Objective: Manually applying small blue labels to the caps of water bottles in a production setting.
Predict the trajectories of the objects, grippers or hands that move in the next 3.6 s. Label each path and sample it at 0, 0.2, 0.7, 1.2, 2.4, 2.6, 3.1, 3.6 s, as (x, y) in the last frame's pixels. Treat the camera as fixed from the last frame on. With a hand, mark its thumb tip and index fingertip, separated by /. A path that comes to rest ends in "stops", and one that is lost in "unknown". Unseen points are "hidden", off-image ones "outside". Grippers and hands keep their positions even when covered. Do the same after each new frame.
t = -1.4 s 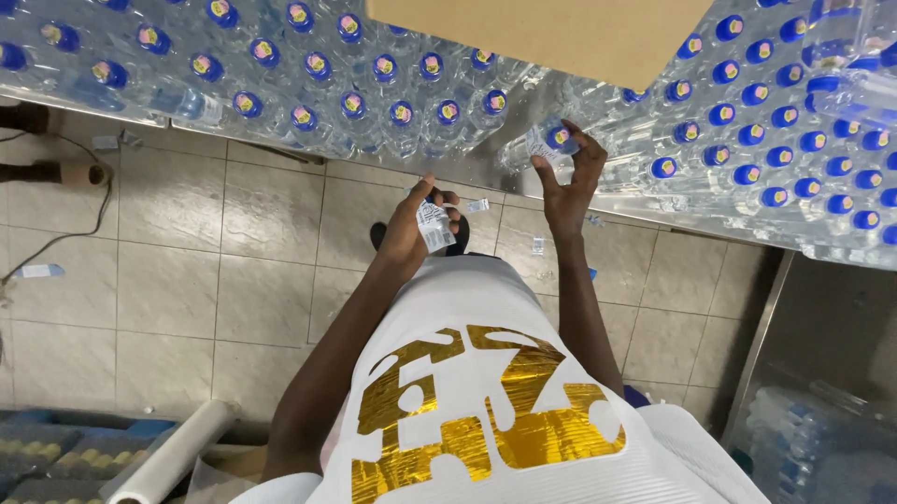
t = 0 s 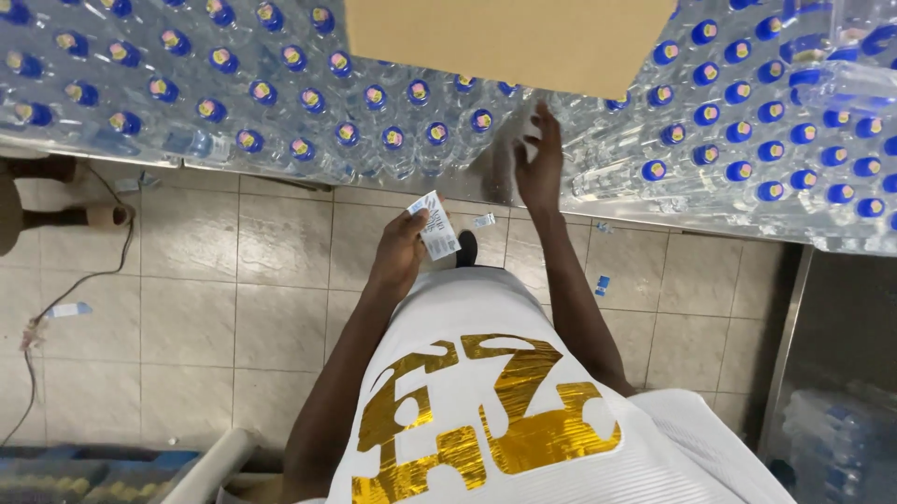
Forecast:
clear water bottle with blue cap: (594, 119) (594, 119) (574, 131) (532, 160) (540, 157) (533, 159) stops
blue and white label sleeve: (435, 225) (444, 223) (452, 232) (471, 220) (550, 152) (541, 158) (518, 165) (518, 169)
left hand: (426, 214)/(433, 207) (445, 209)/(444, 201) (457, 227)/(458, 213) (469, 222)/(461, 212) (450, 213)/(454, 225) (453, 214)/(456, 226) (456, 210)/(461, 222) (457, 219)/(461, 225)
right hand: (519, 145)/(542, 104) (511, 170)/(518, 156) (576, 114)/(592, 109) (533, 162)/(557, 137) (553, 156)/(564, 156) (548, 163)/(560, 161) (525, 177)/(574, 117) (498, 188)/(527, 160)

